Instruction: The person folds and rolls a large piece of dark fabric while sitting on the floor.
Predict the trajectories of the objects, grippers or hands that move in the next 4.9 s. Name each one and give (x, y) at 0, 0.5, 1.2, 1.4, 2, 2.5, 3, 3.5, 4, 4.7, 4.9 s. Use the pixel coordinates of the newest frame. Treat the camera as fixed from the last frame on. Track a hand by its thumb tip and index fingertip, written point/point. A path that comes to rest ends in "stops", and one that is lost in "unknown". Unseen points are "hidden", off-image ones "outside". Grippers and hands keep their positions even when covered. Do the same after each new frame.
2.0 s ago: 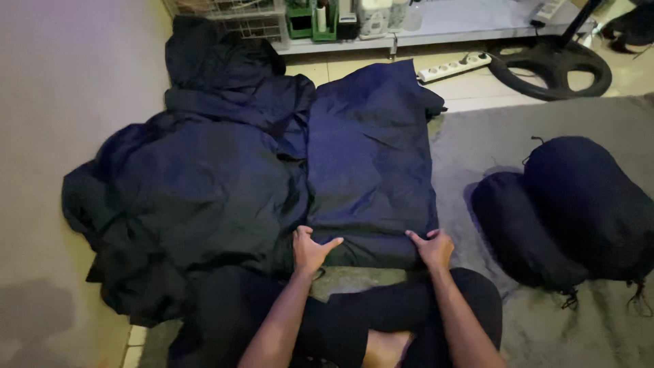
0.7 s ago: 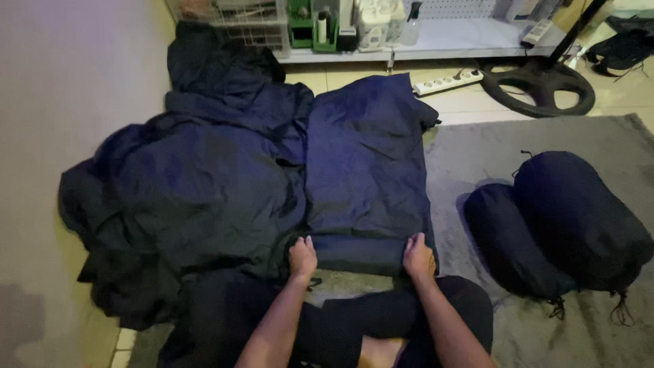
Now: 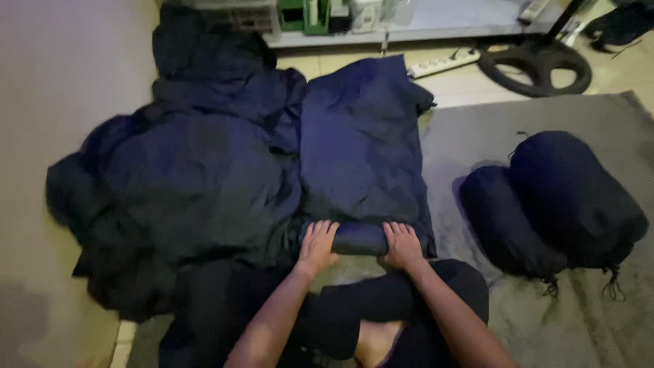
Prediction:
left hand: (341, 260)/(340, 225) (343, 264)/(326, 228) (352, 237)/(334, 236) (342, 229)/(325, 240) (355, 265)/(350, 230) (352, 254)/(338, 236) (353, 253)/(336, 232) (356, 237)/(338, 234) (346, 252)/(324, 222) (339, 250)/(336, 216) (330, 252)/(338, 221)
right hand: (381, 263)/(384, 225) (383, 266)/(393, 234) (376, 241)/(386, 246) (383, 235)/(398, 249) (376, 238)/(389, 235) (401, 225)/(423, 236) (395, 225)/(410, 235) (391, 226)/(398, 223) (384, 221)/(397, 227) (381, 263)/(387, 221) (383, 259)/(390, 226)

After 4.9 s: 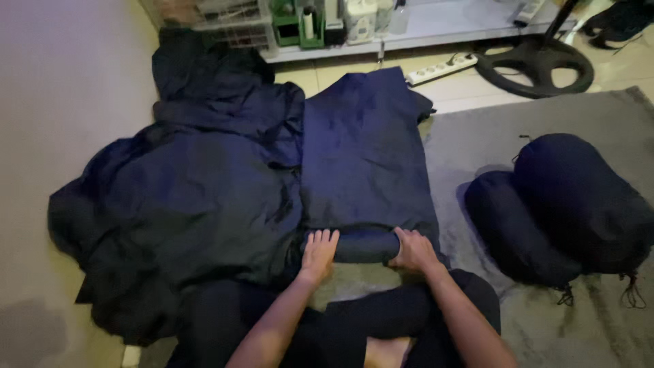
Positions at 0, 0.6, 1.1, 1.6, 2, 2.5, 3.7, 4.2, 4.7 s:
left hand: (333, 266)/(339, 234) (325, 266)/(317, 237) (316, 225)/(305, 223) (321, 222)/(306, 230) (318, 225)/(302, 228) (328, 227)/(321, 222) (320, 227)/(311, 241) (353, 279)/(352, 237) (336, 273)/(342, 241)
right hand: (387, 271)/(392, 236) (394, 270)/(406, 234) (401, 220)/(417, 226) (412, 221)/(418, 233) (399, 228)/(415, 230) (414, 226)/(411, 228) (391, 245)/(397, 232) (391, 274)/(388, 232) (394, 278)/(384, 236)

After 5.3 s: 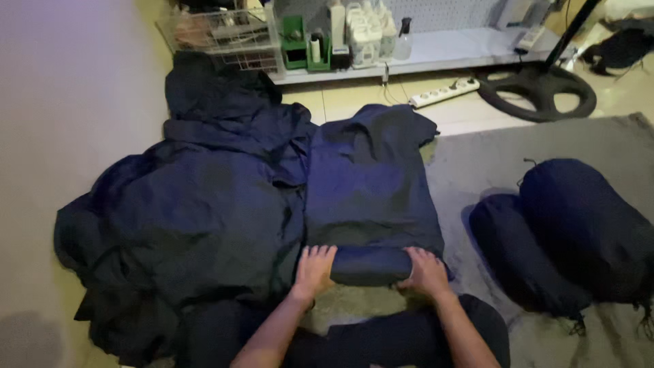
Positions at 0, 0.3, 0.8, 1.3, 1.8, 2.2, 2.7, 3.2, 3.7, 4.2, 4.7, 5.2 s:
left hand: (337, 284)/(339, 253) (335, 286)/(334, 251) (331, 287)/(333, 244) (346, 290)/(348, 262) (346, 294)/(332, 259) (341, 270)/(325, 260) (319, 248)/(303, 247) (311, 247)/(313, 257) (309, 247)/(303, 245) (348, 298)/(348, 247) (331, 291)/(331, 251) (336, 289)/(327, 239)
right hand: (398, 291)/(405, 253) (401, 289)/(416, 247) (386, 286)/(392, 255) (383, 299)/(378, 257) (387, 293)/(404, 254) (373, 279)/(380, 252) (403, 247)/(417, 257) (403, 253)/(416, 264) (386, 265)/(386, 255) (368, 282)/(378, 249) (395, 297)/(397, 248) (399, 284)/(404, 254)

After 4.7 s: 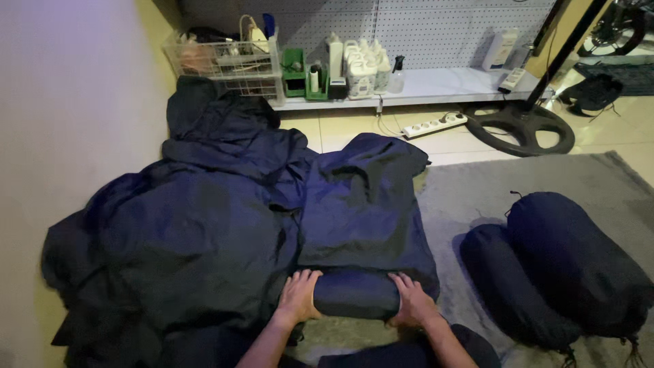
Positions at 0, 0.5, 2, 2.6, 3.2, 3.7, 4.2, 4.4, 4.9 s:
left hand: (323, 323)/(324, 280) (329, 321)/(321, 267) (355, 286)/(343, 282) (313, 270)/(300, 278) (297, 275)/(295, 283) (304, 282)/(303, 278) (304, 284)/(294, 281) (298, 286)/(293, 286) (294, 276)/(298, 279)
right hand: (388, 330)/(390, 279) (392, 316)/(397, 285) (372, 298)/(375, 279) (403, 278)/(416, 296) (411, 279)/(414, 285) (399, 276)/(405, 284) (393, 278)/(408, 282) stops

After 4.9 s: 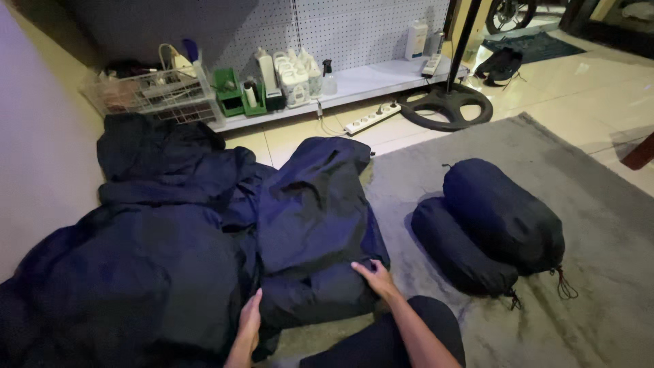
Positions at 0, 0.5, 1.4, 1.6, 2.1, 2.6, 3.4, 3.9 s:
left hand: (261, 290)/(268, 292) (264, 291)/(261, 290) (272, 288)/(270, 299) (272, 289)/(267, 296) (271, 288)/(266, 294) (276, 289)/(263, 305) (270, 291)/(264, 280) (316, 338)/(313, 282)
right hand: (353, 268)/(369, 266) (350, 271)/(374, 257) (353, 271)/(364, 273) (352, 270)/(364, 274) (354, 271)/(363, 276) (357, 272)/(380, 282) (358, 267)/(368, 273) (322, 322)/(323, 283)

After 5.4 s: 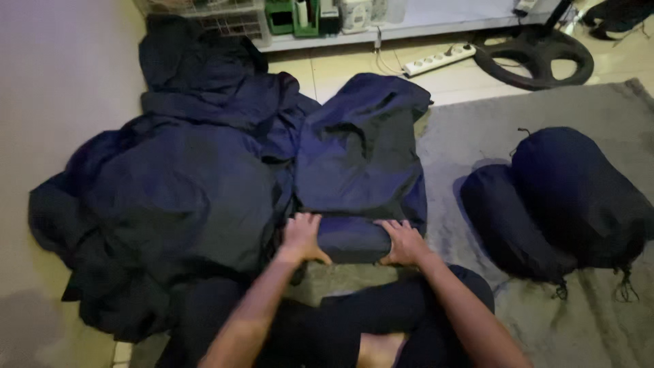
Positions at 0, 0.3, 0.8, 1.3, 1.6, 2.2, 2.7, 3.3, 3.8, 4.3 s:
left hand: (332, 271)/(321, 218) (325, 267)/(323, 220) (331, 265)/(336, 234) (346, 245)/(329, 233) (331, 235)/(317, 234) (356, 266)/(339, 227) (339, 250)/(323, 230) (358, 274)/(359, 227) (360, 257)/(348, 234) (322, 220)/(299, 229)
right hand: (382, 270)/(375, 228) (382, 267)/(377, 224) (373, 276)/(369, 226) (363, 272)/(369, 232) (358, 275)/(368, 230) (360, 264)/(375, 231) (366, 247)/(382, 221) (373, 221)/(391, 230) (368, 223)/(388, 238) (419, 226)/(442, 230)

